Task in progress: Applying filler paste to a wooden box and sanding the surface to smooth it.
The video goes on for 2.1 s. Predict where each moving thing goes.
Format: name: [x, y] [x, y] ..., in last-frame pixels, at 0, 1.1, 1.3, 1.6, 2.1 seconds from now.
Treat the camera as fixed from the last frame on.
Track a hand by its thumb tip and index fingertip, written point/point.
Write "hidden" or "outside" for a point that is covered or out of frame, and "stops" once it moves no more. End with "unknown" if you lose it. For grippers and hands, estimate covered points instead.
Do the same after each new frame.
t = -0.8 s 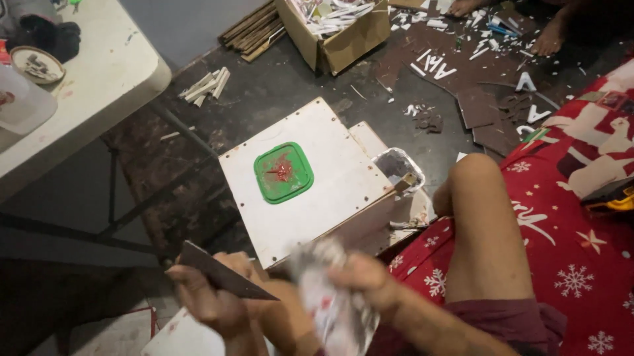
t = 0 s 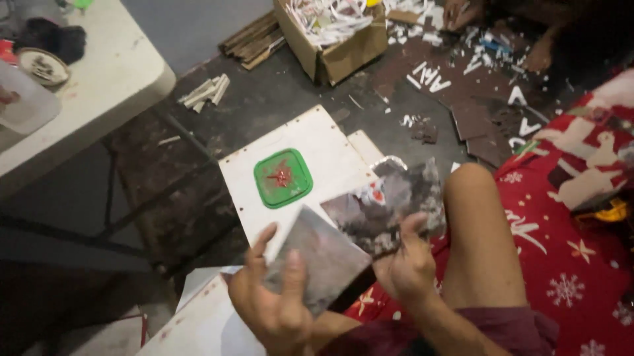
flat metal scraper blade: [317, 259] [356, 240] [340, 230] [300, 229] [347, 245]
paste-smeared metal mixing plate: [388, 206] [385, 226] [387, 218] [403, 211] [385, 210]
left hand: [293, 257]/[280, 234] [351, 298]/[355, 249] [328, 267]/[346, 235] [303, 263]/[317, 226] [333, 279]/[358, 244]
right hand: [420, 209]/[374, 190] [393, 207]/[361, 208] [393, 211]/[378, 215] [420, 215]/[415, 213] [395, 239]/[402, 234]

